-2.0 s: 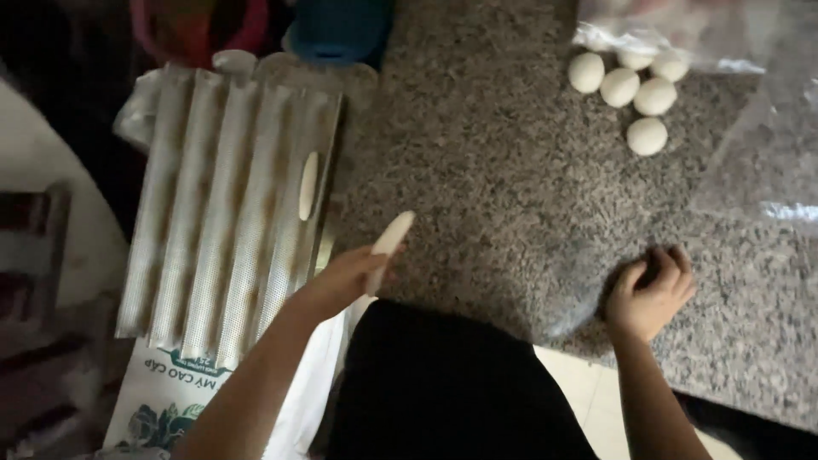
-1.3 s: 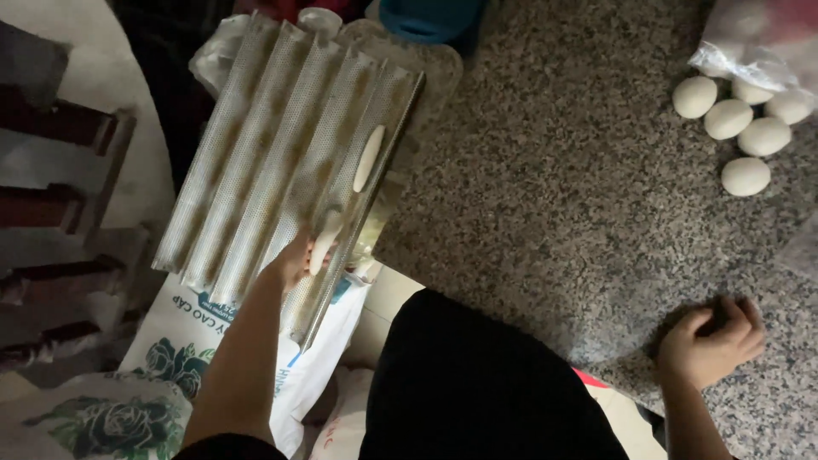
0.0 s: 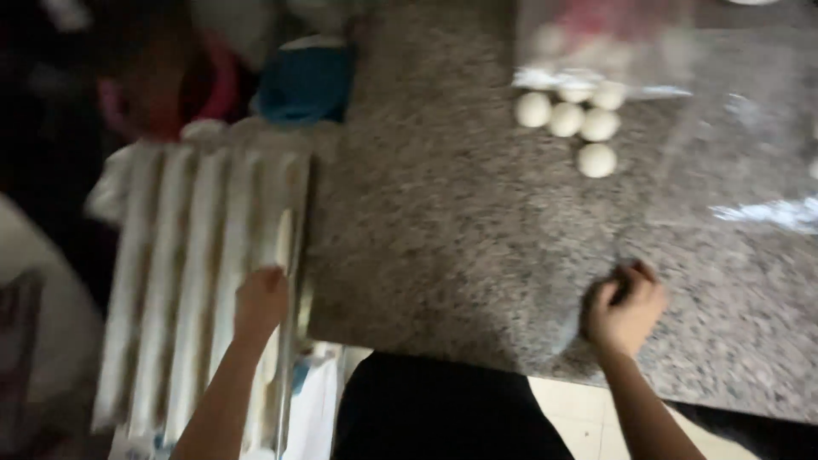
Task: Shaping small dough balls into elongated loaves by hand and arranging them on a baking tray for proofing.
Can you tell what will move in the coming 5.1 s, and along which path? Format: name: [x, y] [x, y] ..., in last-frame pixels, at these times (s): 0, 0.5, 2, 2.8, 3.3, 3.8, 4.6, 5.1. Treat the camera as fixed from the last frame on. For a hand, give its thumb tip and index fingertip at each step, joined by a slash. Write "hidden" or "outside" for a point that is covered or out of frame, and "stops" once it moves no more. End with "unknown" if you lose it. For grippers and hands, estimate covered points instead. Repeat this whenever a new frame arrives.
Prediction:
white dough piece: [596, 160] [595, 159] [524, 222] [533, 264] [507, 287] [489, 295] [506, 250] [517, 250]
left hand: [278, 280]/[285, 281] [593, 153]/[581, 156] [509, 207]/[512, 214] [522, 209]/[521, 237] [464, 253]/[486, 273] [456, 280]/[475, 279] [455, 292]/[453, 286] [523, 237]/[528, 216]
right hand: [613, 286]/[623, 270] [610, 283]/[622, 271] [551, 221]/[545, 207] [605, 229]/[571, 262] [534, 277]/[524, 266] [510, 286]/[495, 274] [493, 327]/[478, 309] [588, 282]/[604, 259]

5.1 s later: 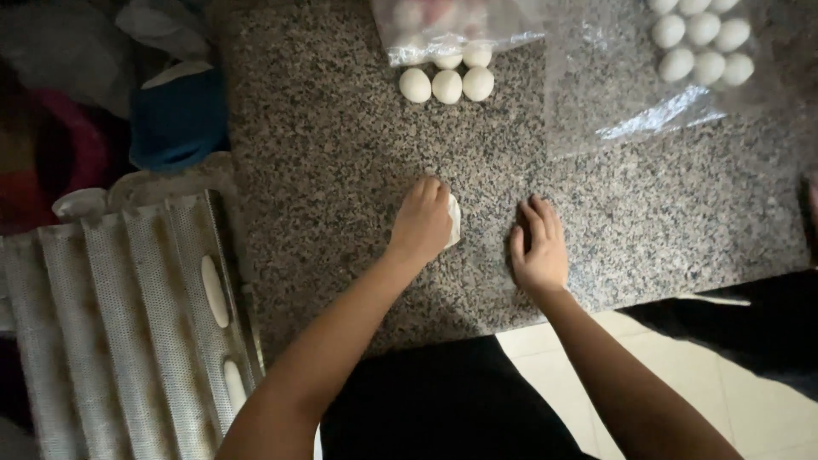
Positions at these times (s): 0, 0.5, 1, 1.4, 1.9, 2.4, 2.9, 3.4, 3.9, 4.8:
white dough piece: [446, 221] [434, 223] [440, 225] [435, 217] [434, 223] [436, 223] [435, 233] [436, 238] [437, 247] hidden
left hand: [446, 208]/[445, 187] [443, 248]/[442, 214] [436, 238]/[441, 198] [439, 260]/[441, 222] [434, 267]/[441, 229] [436, 254]/[441, 220] [438, 266]/[438, 231] [439, 273]/[439, 249] [445, 290]/[443, 260] [446, 235]/[422, 181]
right hand: [517, 230]/[524, 204] [518, 231]/[522, 207] [449, 247]/[446, 205] [441, 262]/[446, 224] [436, 282]/[441, 234] [446, 257]/[444, 225] [464, 258]/[451, 230] [451, 268]/[444, 248] [447, 283]/[443, 257] [430, 231]/[438, 184]

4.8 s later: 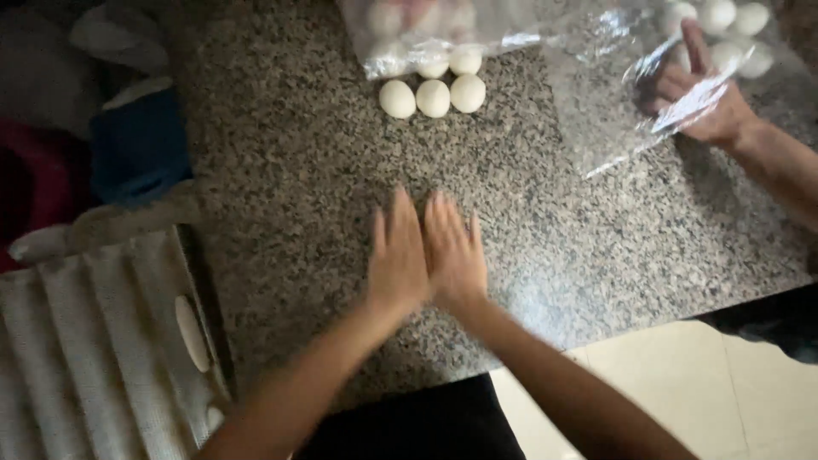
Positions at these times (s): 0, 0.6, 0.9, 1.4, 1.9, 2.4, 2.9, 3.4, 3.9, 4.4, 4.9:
white dough piece: hidden hidden [434, 294] [433, 277] [432, 259] [435, 323] [417, 333] [185, 354] [129, 295] [117, 292] [127, 298]
left hand: [440, 260]/[410, 202] [451, 223]/[411, 167] [452, 343]/[431, 276] [452, 308]/[435, 235] [459, 270]/[439, 198] [404, 346]/[403, 294] [404, 371]/[402, 337] [185, 381]/[212, 377] [93, 299]/[130, 290] [59, 276]/[116, 287] [162, 330]/[142, 310]
right hand: [423, 254]/[429, 203] [431, 207]/[450, 166] [426, 330]/[426, 278] [424, 293]/[421, 242] [435, 257]/[437, 208] [475, 339]/[478, 291] [435, 337]/[422, 315] [352, 299]/[348, 259] [354, 297]/[346, 261] stops

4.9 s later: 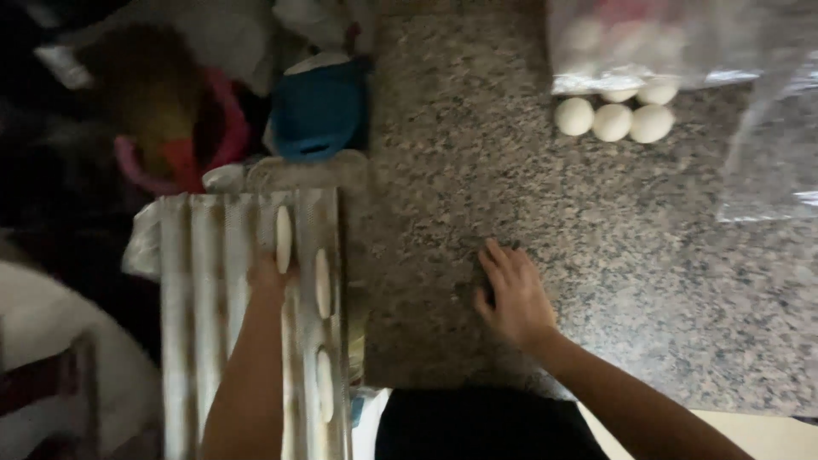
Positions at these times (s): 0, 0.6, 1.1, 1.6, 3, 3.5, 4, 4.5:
white dough piece: [574, 116] [574, 116] [580, 125] [591, 303] [641, 316] [655, 336] outside [597, 240]
left hand: [290, 270]/[278, 250] [520, 127]/[513, 124] [575, 134]/[570, 125] [568, 299]/[561, 272] [623, 251]/[611, 273] [601, 281]/[644, 297] [548, 300]/[533, 271] [569, 250]/[570, 221]
right hand: [479, 287]/[481, 253] [494, 275]/[488, 254] [661, 354]/[663, 338] [579, 282]/[565, 304] [700, 248]/[633, 282] [707, 280]/[571, 296] outside [578, 294]/[572, 268]

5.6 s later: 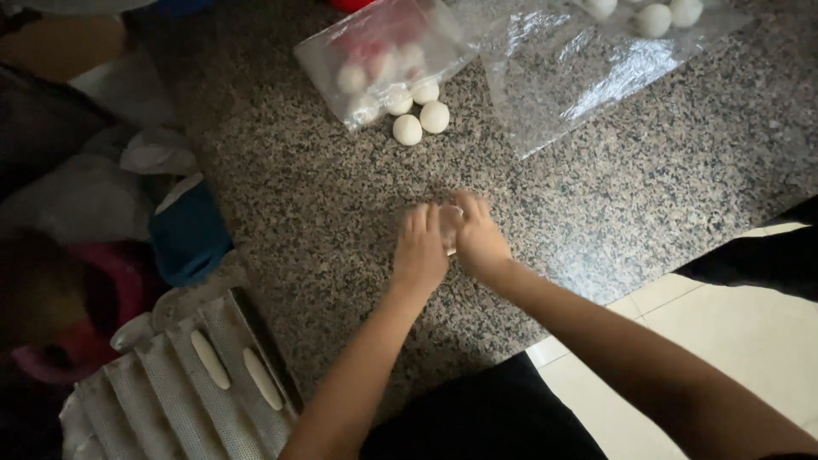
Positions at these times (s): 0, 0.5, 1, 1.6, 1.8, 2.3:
white dough piece: [447, 227] [441, 224] [441, 232] [444, 237] [448, 239] [448, 246]
left hand: [443, 242]/[434, 206] [446, 257]/[445, 231] [450, 271]/[449, 239] [449, 270]/[452, 241] [450, 272]/[451, 246] [461, 284]/[458, 252]
right hand: [459, 238]/[448, 217] [467, 256]/[450, 243] [462, 272]/[450, 241] [466, 271]/[452, 241] [466, 273]/[455, 243] [473, 281]/[456, 255]

